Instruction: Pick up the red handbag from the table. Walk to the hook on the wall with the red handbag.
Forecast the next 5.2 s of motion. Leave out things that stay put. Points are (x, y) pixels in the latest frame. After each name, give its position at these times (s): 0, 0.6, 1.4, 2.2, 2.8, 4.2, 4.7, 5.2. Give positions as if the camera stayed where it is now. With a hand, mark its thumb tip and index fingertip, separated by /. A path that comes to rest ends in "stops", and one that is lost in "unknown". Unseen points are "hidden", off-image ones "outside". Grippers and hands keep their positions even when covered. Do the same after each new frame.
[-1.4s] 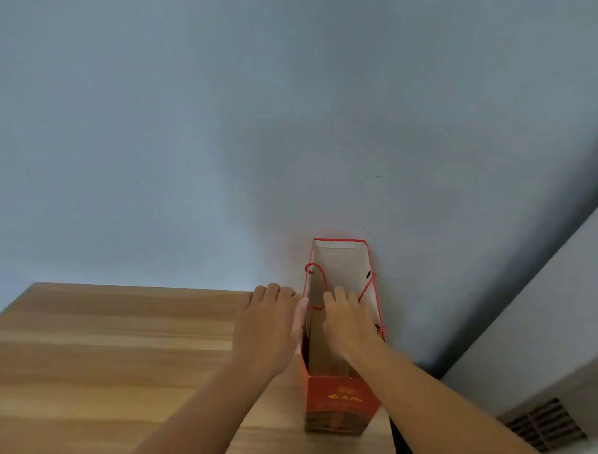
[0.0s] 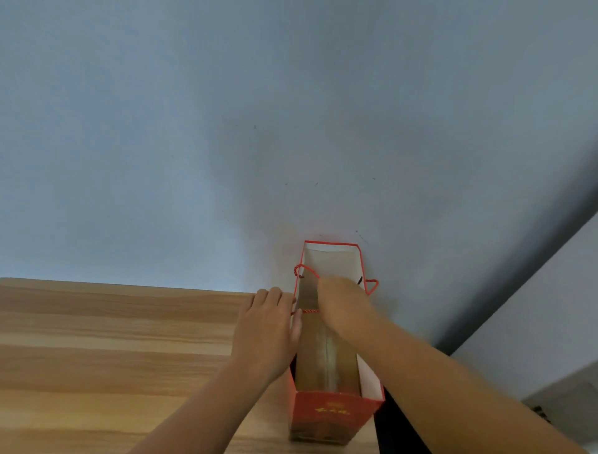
red paper gift bag with rope handles: (333, 360) (311, 390) (271, 434) outside hidden hidden hidden hidden
left hand: (299, 311)/(292, 309) (342, 301)/(320, 300) (267, 277)/(275, 277) (54, 424)/(63, 403) unknown
right hand: (331, 301)/(326, 298) (320, 250)/(315, 255) (298, 300)/(313, 308) (128, 393)/(122, 403) unknown

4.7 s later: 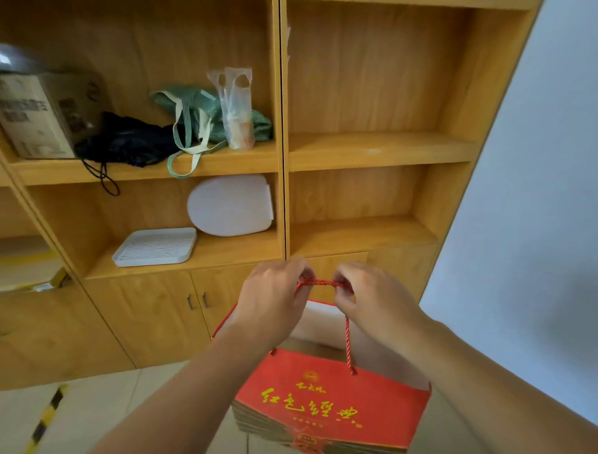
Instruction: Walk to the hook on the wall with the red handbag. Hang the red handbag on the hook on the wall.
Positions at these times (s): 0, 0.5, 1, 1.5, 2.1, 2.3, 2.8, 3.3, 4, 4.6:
red paper gift bag with rope handles: (322, 382) (306, 268) (326, 230) (378, 220) (463, 217) (489, 216) (526, 197) (552, 174) (578, 177) (566, 186)
left hand: (309, 284)/(311, 280) (293, 221)/(294, 218) (326, 196)/(328, 192) (392, 185)/(395, 184) (496, 171)/(498, 168) (520, 170)/(523, 165) (563, 156)/(566, 152) (589, 138)/(593, 134) outside outside
right hand: (339, 286)/(339, 288) (311, 217)/(311, 219) (342, 196)/(343, 197) (407, 188)/(408, 191) (514, 176)/(514, 177) (543, 172)/(541, 174) (585, 157)/(582, 159) outside outside outside

